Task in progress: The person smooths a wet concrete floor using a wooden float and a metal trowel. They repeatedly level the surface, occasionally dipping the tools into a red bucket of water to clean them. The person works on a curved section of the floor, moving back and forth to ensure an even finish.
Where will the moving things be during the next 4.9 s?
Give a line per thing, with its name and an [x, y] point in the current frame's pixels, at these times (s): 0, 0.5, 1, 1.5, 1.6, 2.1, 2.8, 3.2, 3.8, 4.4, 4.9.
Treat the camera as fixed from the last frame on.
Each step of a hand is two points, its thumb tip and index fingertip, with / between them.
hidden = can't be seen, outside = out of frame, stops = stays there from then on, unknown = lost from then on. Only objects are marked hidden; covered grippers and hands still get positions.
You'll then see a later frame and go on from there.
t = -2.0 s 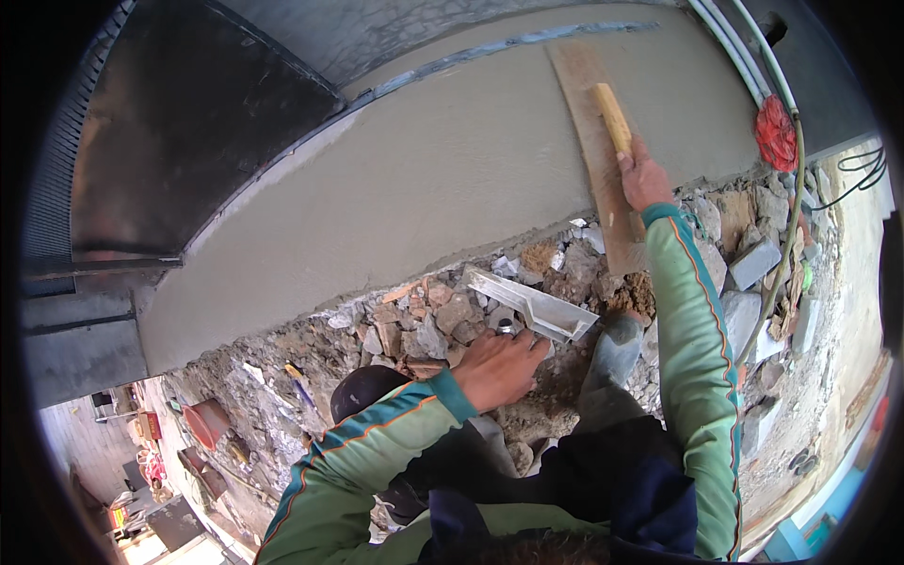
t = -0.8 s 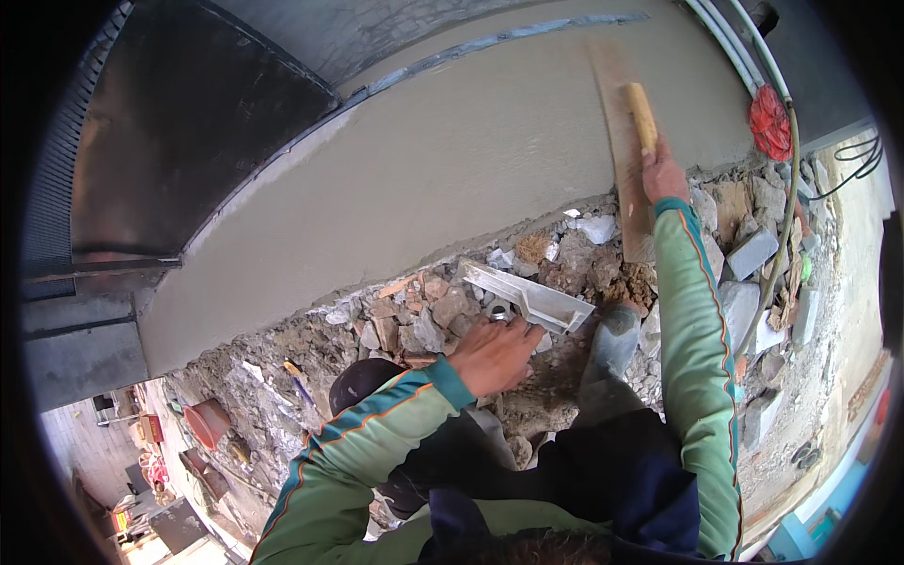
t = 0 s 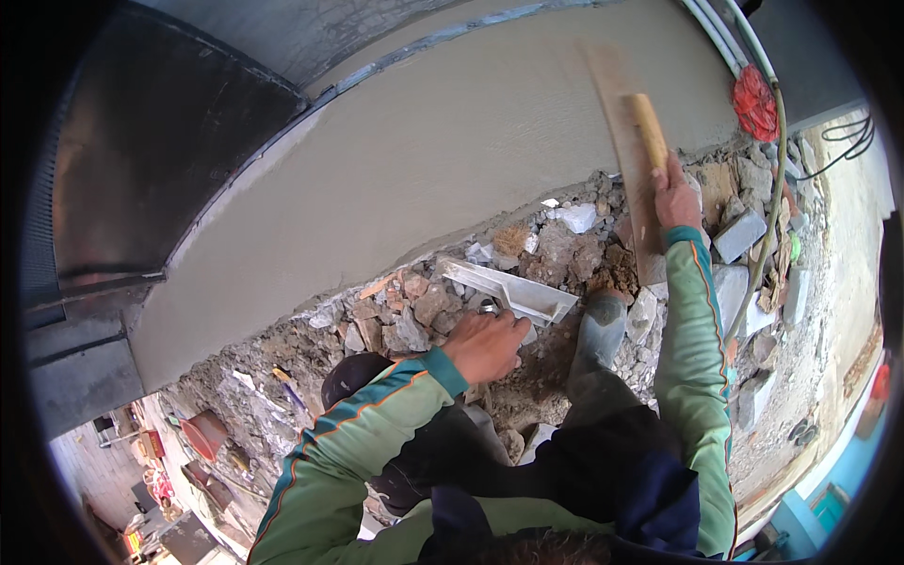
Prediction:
long wooden float: [636, 160] [502, 175] [696, 166] [628, 186] [637, 178] [666, 186] [712, 176] [713, 217] [555, 199] [639, 170] [614, 159]
left hand: [509, 361]/[518, 326] [512, 356]/[519, 324] [507, 354]/[515, 317] [519, 358]/[529, 324] [513, 358]/[521, 322] [507, 367]/[516, 328] [516, 354]/[527, 316] [517, 365]/[531, 328] [515, 373]/[525, 339] [510, 376]/[524, 339] [514, 379]/[531, 341]
right hand: [657, 171]/[669, 154] [514, 192]/[513, 159] [708, 176]/[721, 164] [656, 213]/[664, 186] [667, 207]/[675, 182] [694, 216]/[707, 198] [725, 193]/[734, 184] [722, 242]/[730, 232] [597, 222]/[600, 189] [669, 187]/[676, 166] [644, 191]/[654, 165]

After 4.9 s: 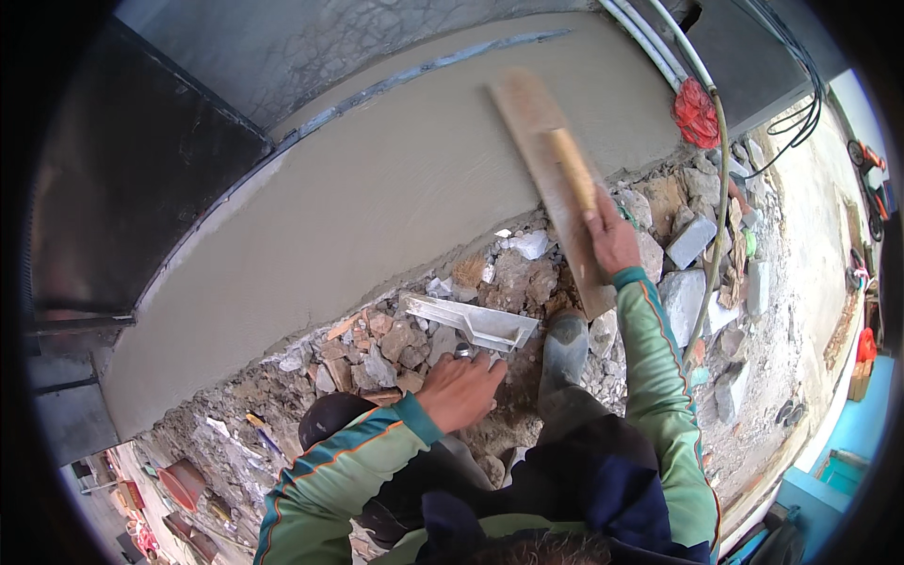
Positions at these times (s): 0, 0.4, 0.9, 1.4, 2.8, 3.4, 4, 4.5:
long wooden float: [562, 186] [577, 156] [565, 208] [512, 175] [400, 216] [605, 178] [260, 333] [275, 305]
white finishing trowel: [472, 322] [472, 322] [472, 322] [470, 315] [363, 442] [368, 438] [341, 470] [341, 470]
left hand: [485, 403]/[497, 365] [472, 394]/[478, 359] [490, 392]/[495, 361] [486, 350]/[491, 333] [368, 462]/[355, 452] [383, 456]/[364, 446] [268, 505]/[206, 468] [317, 453]/[247, 425]
right hand: [593, 212]/[601, 187] [601, 162]/[609, 146] [597, 226]/[605, 199] [540, 187]/[542, 160] [435, 213]/[423, 184] [610, 190]/[614, 166] [284, 320]/[268, 301] [283, 298]/[274, 274]

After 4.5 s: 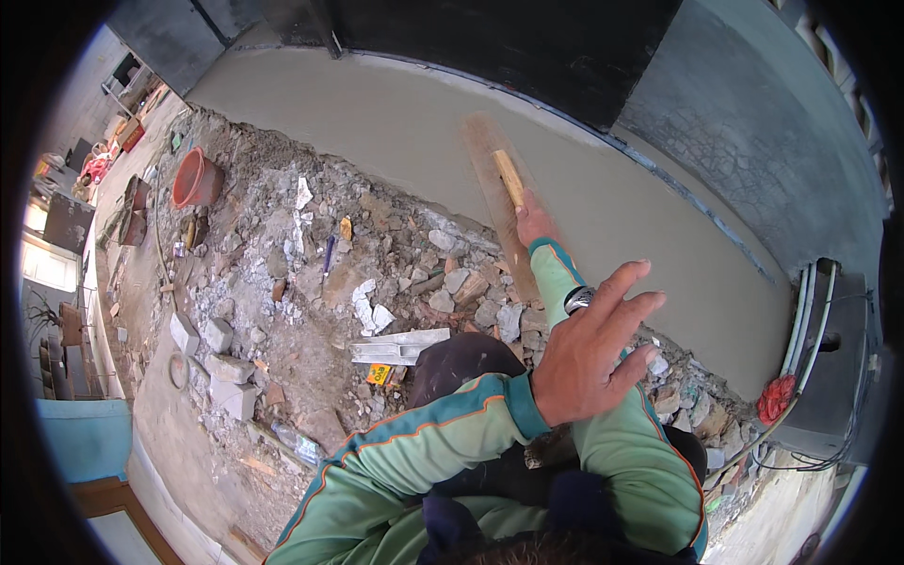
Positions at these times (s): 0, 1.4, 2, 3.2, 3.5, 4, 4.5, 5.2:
long wooden float: [504, 202] [670, 307] [545, 232] [510, 208] [614, 253] [692, 330] [681, 313] [579, 250]
left hand: [644, 350]/[658, 296] [674, 435]/[703, 400] [658, 419]/[692, 376] [645, 370]/[663, 330] [666, 388]/[684, 359] [670, 414]/[688, 387] [675, 422]/[698, 393] [662, 410]/[688, 377]
right hand: [520, 208]/[528, 188] [674, 324]/[685, 320] [548, 245]/[567, 229] [519, 224]/[535, 204] [604, 265]/[622, 251] [690, 347]/[706, 340] [685, 329]/[697, 323] [572, 260]/[598, 250]

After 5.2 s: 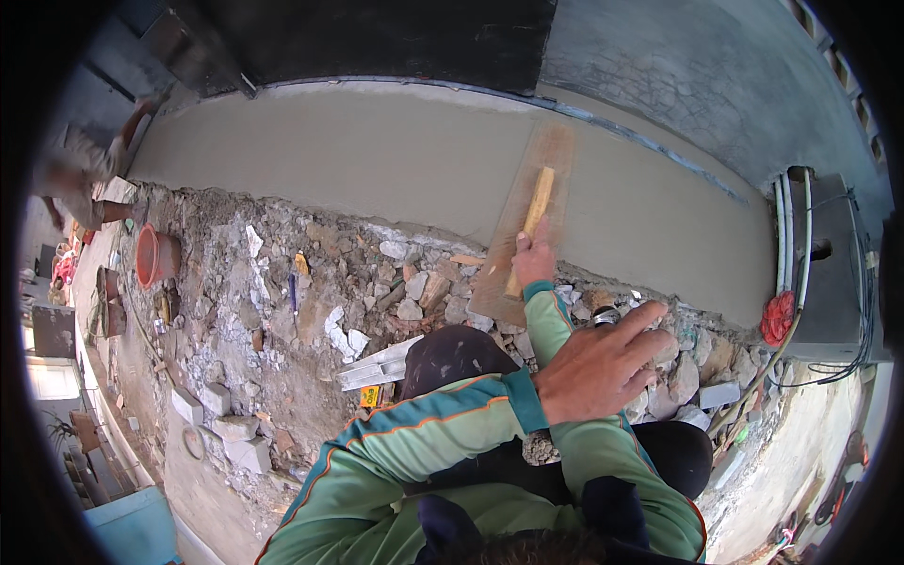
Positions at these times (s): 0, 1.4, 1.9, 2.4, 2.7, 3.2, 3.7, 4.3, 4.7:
long wooden float: [527, 223] [547, 248] [423, 214] [565, 229] [632, 253] [663, 275] [501, 219] [402, 229] [362, 233]
left hand: [643, 378]/[663, 337] [637, 370]/[653, 330] [636, 339]/[651, 293] [645, 360]/[659, 324] [649, 384]/[670, 349] [660, 411]/[683, 375] [640, 401]/[666, 362] [628, 398]/[649, 348] [619, 383]/[631, 330]
right hand: [523, 236]/[547, 218] [548, 263]/[568, 247] [426, 225]/[437, 200] [568, 246]/[587, 227] [635, 273]/[650, 263] [664, 286]/[673, 279] [500, 239]/[519, 218] [404, 247]/[414, 215] [375, 254]/[377, 221]

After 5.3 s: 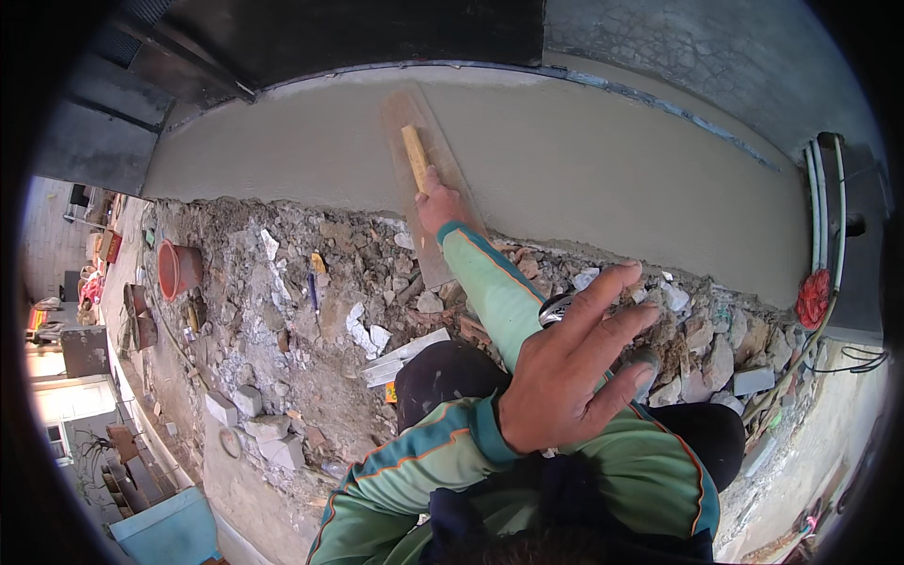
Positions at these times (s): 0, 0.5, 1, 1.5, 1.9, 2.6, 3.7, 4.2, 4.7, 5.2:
long wooden float: [427, 181] [560, 209] [668, 234] [722, 291] [720, 345] [662, 225] [730, 309] [715, 331] [706, 259] [603, 207]
left hand: [637, 369]/[647, 312] [651, 360]/[659, 319] [675, 392]/[697, 356] [648, 413]/[666, 384] [625, 428]/[642, 403] [611, 409]/[631, 378] [617, 417]/[643, 382] [618, 416]/[643, 380] [617, 414]/[637, 380] [651, 404]/[678, 364]
right hand: [419, 196]/[436, 169] [558, 220]/[579, 200] [663, 249]/[685, 238] [727, 293]/[738, 290] [723, 339]/[725, 343] [660, 244]/[678, 233] [725, 310]/[735, 319] [720, 323]/[722, 333] [706, 269]/[717, 261] [606, 229]/[623, 213]

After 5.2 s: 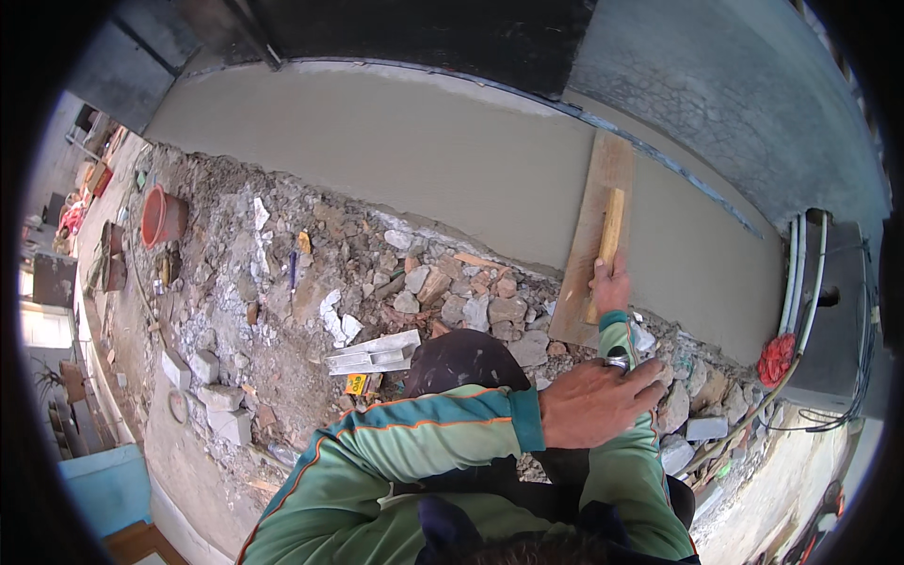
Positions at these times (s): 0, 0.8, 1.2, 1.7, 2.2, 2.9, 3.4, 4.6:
long wooden float: [599, 240] [583, 225] [627, 254] [583, 235] [592, 222] [557, 207] [558, 205] [587, 217]
left hand: [626, 418]/[655, 383] [647, 399]/[671, 359] [654, 406]/[678, 365] [656, 401]/[678, 359] [660, 395]/[680, 351] [688, 376]/[702, 331] [692, 371]/[704, 326] [681, 357]/[689, 310]
right hand: [598, 260]/[615, 248] [586, 243]/[605, 228] [621, 266]/[640, 258] [588, 247]/[606, 229] [610, 226]/[619, 208] [579, 211]/[589, 198] [576, 211]/[589, 201] [603, 233]/[614, 221]

